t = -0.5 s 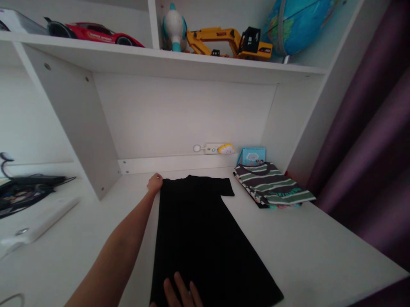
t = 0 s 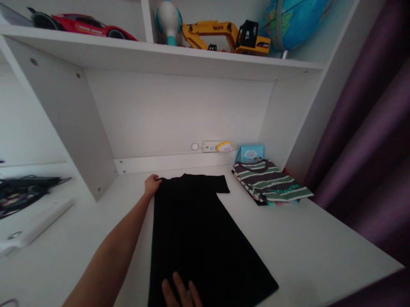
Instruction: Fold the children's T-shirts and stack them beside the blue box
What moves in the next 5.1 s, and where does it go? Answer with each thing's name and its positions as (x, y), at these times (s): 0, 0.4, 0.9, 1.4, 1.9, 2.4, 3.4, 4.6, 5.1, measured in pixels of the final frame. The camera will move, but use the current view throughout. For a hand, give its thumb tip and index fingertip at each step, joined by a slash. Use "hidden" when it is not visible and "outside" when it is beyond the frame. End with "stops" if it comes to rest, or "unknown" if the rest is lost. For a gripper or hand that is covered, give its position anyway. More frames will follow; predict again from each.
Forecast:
black T-shirt with white lettering: (197, 235) (199, 240) (199, 240) (199, 240) (200, 240) (188, 244) (184, 245) (184, 232) (183, 231)
left hand: (161, 180)/(158, 177) (182, 205)/(182, 194) (183, 206)/(181, 194) (183, 207)/(183, 196) (182, 207)/(182, 197) (174, 201)/(176, 192) (169, 195)/(172, 193) (171, 204)/(175, 193) (169, 201)/(163, 185)

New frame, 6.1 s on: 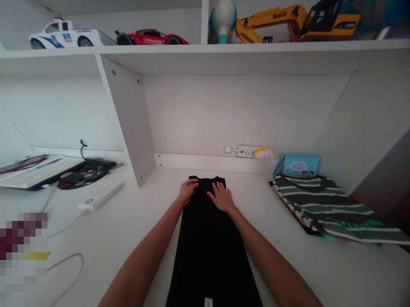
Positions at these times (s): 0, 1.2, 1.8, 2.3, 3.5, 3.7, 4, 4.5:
black T-shirt with white lettering: (209, 237) (211, 250) (211, 250) (213, 270) (211, 227) (215, 206) (225, 186) (219, 229)
left hand: (198, 185)/(199, 181) (206, 194)/(204, 184) outside/(200, 301) (166, 305)/(183, 276) (193, 198)/(191, 198) (195, 181)/(195, 179) (194, 190)/(198, 187) (243, 295)/(251, 270)
right hand: (208, 192)/(214, 183) (211, 206)/(215, 193) outside outside/(268, 290) (227, 196)/(229, 195) (236, 182)/(238, 181) (260, 212)/(261, 209) (247, 219)/(239, 212)

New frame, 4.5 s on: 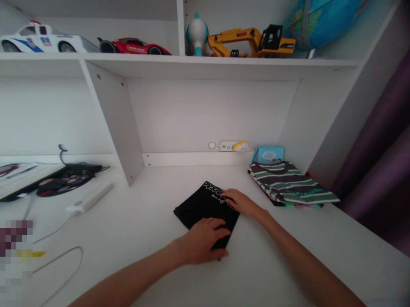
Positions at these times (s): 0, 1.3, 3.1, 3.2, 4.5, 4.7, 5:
black T-shirt with white lettering: (206, 213) (207, 214) (285, 183) (285, 183) hidden hidden hidden
left hand: (222, 249)/(229, 233) (210, 259)/(206, 224) unknown
right hand: (228, 200)/(221, 196) (218, 244)/(217, 215) (322, 188)/(325, 195) (322, 188)/(325, 195) (183, 199)/(179, 197) (199, 212)/(195, 211) (213, 218)/(209, 217)

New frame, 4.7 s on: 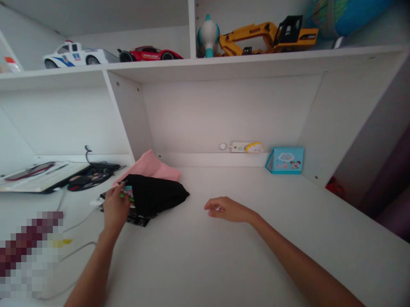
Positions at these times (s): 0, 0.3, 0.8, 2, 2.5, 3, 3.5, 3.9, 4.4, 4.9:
pink REMON SODA CANDY T-shirt: (151, 167) (152, 167) (152, 164) (220, 209) (226, 214) (226, 216) (235, 190) (233, 160) (244, 218) (245, 224)
black T-shirt with colourful print: (154, 194) (155, 193) (155, 192) (194, 248) (142, 193) (131, 195) (138, 196) stops
left hand: (127, 194)/(126, 185) (129, 185)/(125, 186) (125, 163)/(121, 165) (186, 268)/(190, 241) (133, 158)/(127, 158) (163, 185)/(161, 180) (216, 215)/(218, 209) (187, 139)/(190, 135) (225, 247)/(226, 230) (228, 245)/(230, 248)
right hand: (209, 214)/(205, 212) (223, 221)/(219, 219) (227, 220)/(224, 220) (267, 193)/(266, 195) (272, 199)/(274, 201) (271, 197)/(273, 201) (257, 144)/(257, 148) unknown

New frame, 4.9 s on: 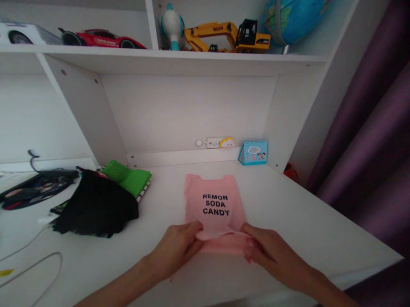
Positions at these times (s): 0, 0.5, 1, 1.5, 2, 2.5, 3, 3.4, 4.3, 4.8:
pink REMON SODA CANDY T-shirt: (215, 217) (209, 210) (213, 158) (221, 231) (219, 234) (211, 233) (213, 232) (217, 229) stops
left hand: (198, 239)/(201, 242) (158, 186)/(165, 186) (140, 163)/(148, 154) (158, 266)/(168, 252) (191, 195)/(190, 187) (188, 199)/(190, 187) (191, 195)/(190, 188) (188, 193)/(186, 186) (189, 214)/(185, 188) (206, 305)/(220, 287)
right hand: (245, 242)/(245, 248) (264, 197)/(262, 201) (297, 162)/(287, 155) (302, 248)/(291, 244) (232, 195)/(230, 192) (217, 199)/(211, 192) (226, 188)/(226, 188) (244, 171)/(239, 169) (233, 223)/(230, 196) (198, 252)/(181, 254)

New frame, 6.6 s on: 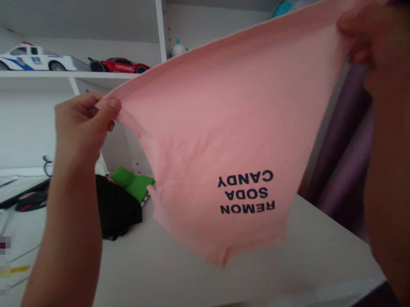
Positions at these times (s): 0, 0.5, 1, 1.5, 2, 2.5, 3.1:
pink REMON SODA CANDY T-shirt: (231, 136) (217, 138) (222, 226) (224, 226) (218, 225) stops
left hand: (114, 104)/(118, 110) (154, 114)/(156, 116) (169, 268)/(176, 265) (204, 209)/(203, 198) unknown

